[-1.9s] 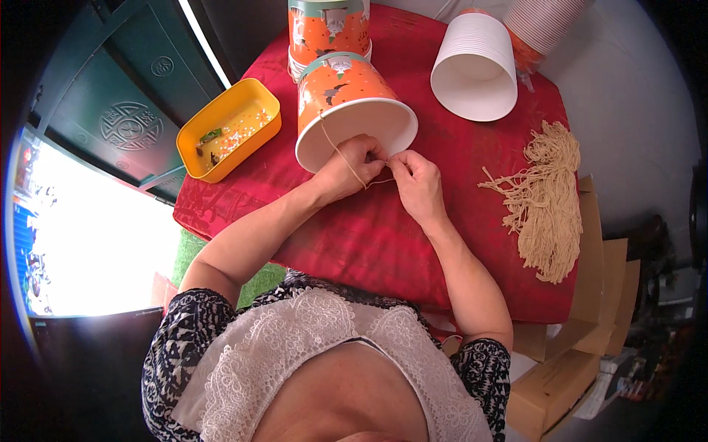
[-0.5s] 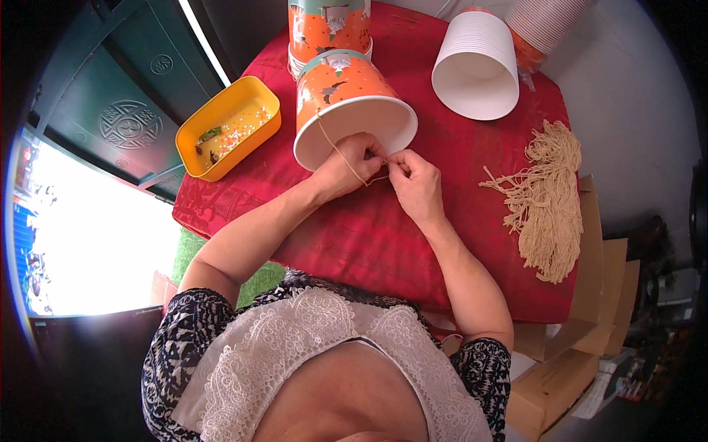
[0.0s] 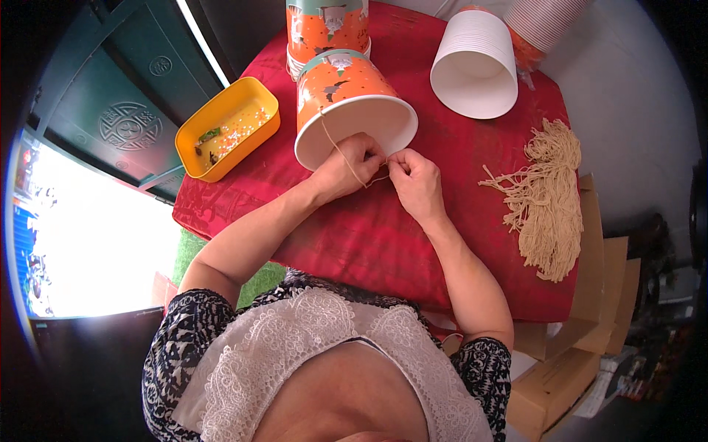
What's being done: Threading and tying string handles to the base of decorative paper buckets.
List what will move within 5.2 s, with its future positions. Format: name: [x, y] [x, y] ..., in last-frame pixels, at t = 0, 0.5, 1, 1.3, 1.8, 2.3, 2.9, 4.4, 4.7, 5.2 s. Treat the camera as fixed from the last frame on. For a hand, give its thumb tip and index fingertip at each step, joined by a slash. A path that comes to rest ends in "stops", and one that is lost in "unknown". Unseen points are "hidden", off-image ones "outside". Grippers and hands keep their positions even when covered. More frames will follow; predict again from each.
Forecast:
orange Halloween paper bucket: [352, 107] [355, 106] [351, 107] [347, 106] [349, 105] [351, 103] [428, 77] [392, 102] [378, 96] [389, 102]
tan string handle: [356, 175] [360, 175] [360, 173] [361, 173] [363, 176] [366, 169] [415, 153] [400, 174] [392, 165] [400, 178]
left hand: [382, 162]/[377, 161] [380, 167]/[377, 162] [373, 163]/[373, 162] [375, 158]/[371, 156] [374, 153]/[366, 154] [375, 151]/[368, 150] [374, 174]/[401, 163] [331, 86]/[372, 89] [320, 81]/[362, 84] [332, 93]/[368, 93]

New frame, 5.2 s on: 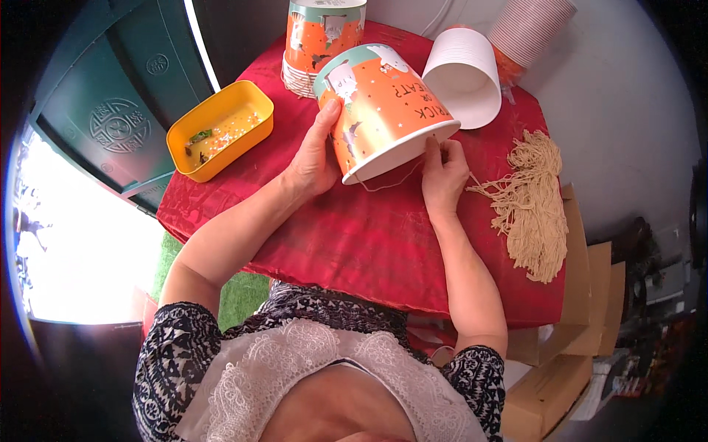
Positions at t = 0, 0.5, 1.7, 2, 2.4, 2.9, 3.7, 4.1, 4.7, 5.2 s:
orange Halloween paper bucket: [383, 110] [372, 102] [384, 116] [374, 103] [358, 89] outside outside [329, 1] [331, 19] [329, 24]
tan string handle: [392, 185] [390, 182] [392, 193] [379, 181] [370, 192] [251, 59] hidden hidden hidden hidden
left hand: [331, 98]/[363, 101] [325, 88]/[354, 92] [349, 110]/[365, 115] [349, 108]/[329, 92] [327, 96]/[310, 80] outside outside [332, 9]/outside [330, 29]/outside [331, 38]/outside
right hand: [430, 141]/[434, 146] [441, 137]/[443, 133] [363, 184]/[374, 189] [370, 173]/[378, 186] [381, 174]/[386, 162] [350, 203]/[354, 204] [353, 202]/[356, 201] [357, 202]/[356, 200] stops

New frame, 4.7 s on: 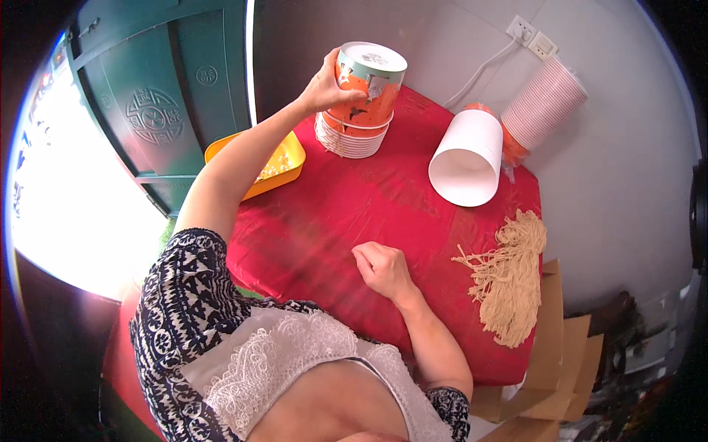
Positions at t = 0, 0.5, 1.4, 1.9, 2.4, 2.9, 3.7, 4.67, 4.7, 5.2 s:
orange Halloween paper bucket: [465, 173] [465, 173] [465, 173] [465, 173] [466, 164] [467, 174] [393, 179] [396, 194] stops
left hand: [365, 96]/[341, 48] [364, 105]/[342, 55] [406, 108]/[407, 95] [470, 146]/[477, 141] [468, 139]/[475, 137] [460, 146]/[462, 140] [349, 137]/[348, 141] [325, 143]/[331, 152] [326, 143]/[332, 153] [330, 148]/[333, 157]
right hand: [358, 253]/[359, 251] [359, 253]/[359, 252] [351, 249]/[357, 254] [342, 245]/[349, 249] [340, 248]/[345, 251] [343, 245]/[349, 248] [339, 281]/[356, 284] [511, 286]/[512, 280] [511, 285]/[512, 278] [518, 243]/[513, 232]

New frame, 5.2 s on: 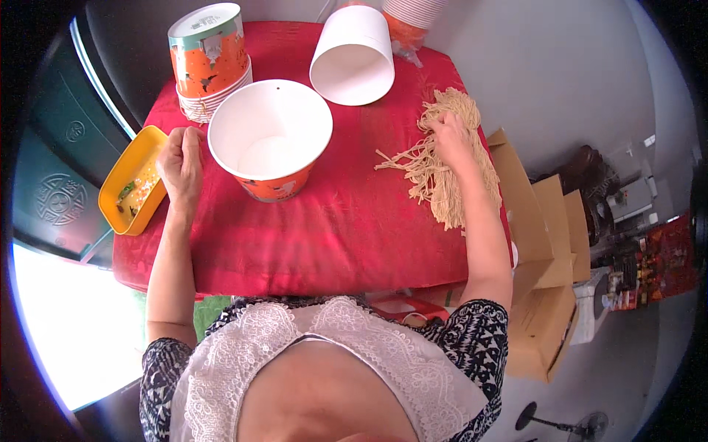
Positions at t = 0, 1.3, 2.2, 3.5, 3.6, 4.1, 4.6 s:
tan string handle: hidden hidden hidden [323, 206] [318, 209] [344, 211] [378, 217]
left hand: [190, 128]/[198, 135] [198, 127]/[198, 145] [202, 129]/[200, 145] [259, 187]/[264, 164] [300, 218]/[298, 178] [295, 225]/[293, 227] [294, 243]/[294, 236]
right hand: [440, 132]/[430, 124] [436, 133]/[433, 131] [433, 139]/[433, 137] [335, 202]/[333, 201] [328, 202]/[325, 202] [360, 209]/[359, 209] [306, 244]/[307, 241]

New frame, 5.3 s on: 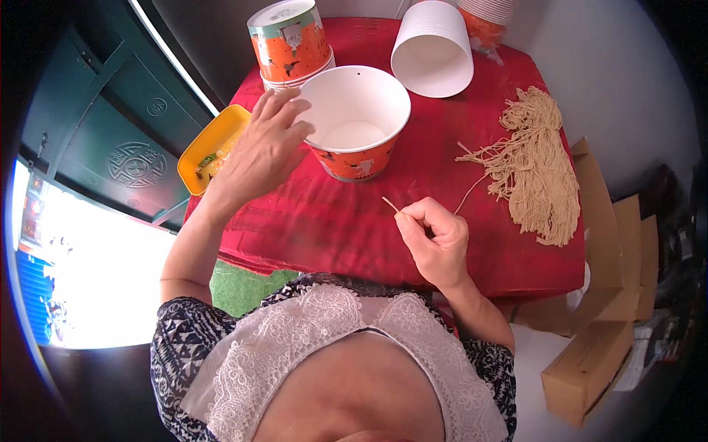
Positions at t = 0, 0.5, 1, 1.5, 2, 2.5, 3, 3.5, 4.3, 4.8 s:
orange Halloween paper bucket: [352, 122] [352, 145] [355, 145] [355, 145] [355, 145] [351, 145] [331, 154] [330, 112] [338, 114] [335, 114]
tan string handle: [460, 206] [462, 204] [465, 199] [466, 197] [465, 197] [466, 199] [426, 237] [426, 223] [464, 208] [465, 202]
left hand: [300, 145]/[305, 129] [351, 203]/[348, 186] [340, 174]/[327, 157] [344, 174]/[344, 161] [370, 174]/[395, 160] [378, 180]/[380, 177] [373, 188]/[370, 187] [347, 154]/[345, 152] [369, 153]/[365, 153] [369, 144]/[367, 152]
right hand: [401, 215]/[404, 225] [408, 215]/[418, 227] [404, 202]/[412, 217] [403, 201]/[411, 209] [396, 186]/[399, 191] [396, 185]/[400, 190] [391, 170]/[395, 192] [369, 146]/[368, 160] [385, 156]/[389, 163] [386, 158]/[390, 164]

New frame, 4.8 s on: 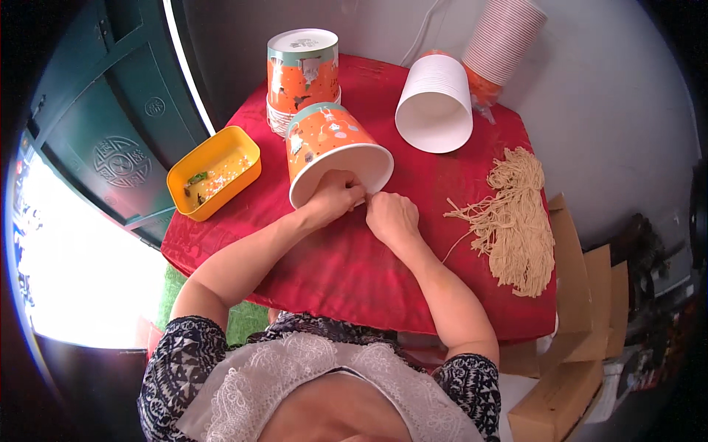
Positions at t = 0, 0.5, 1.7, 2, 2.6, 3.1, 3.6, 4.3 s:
tan string handle: [448, 254] [412, 266] [447, 251] [344, 266] stops
left hand: [363, 190]/[359, 197] [367, 185]/[364, 195] [367, 204]/[365, 199] [369, 200]/[366, 195] [361, 203]/[361, 201] stops
right hand: [377, 206]/[379, 211] [376, 196]/[380, 203] [364, 206]/[370, 210] [357, 228]/[376, 240] [376, 200]/[375, 188] [373, 196]/[375, 195] [373, 203]/[374, 202] [374, 195]/[375, 189]

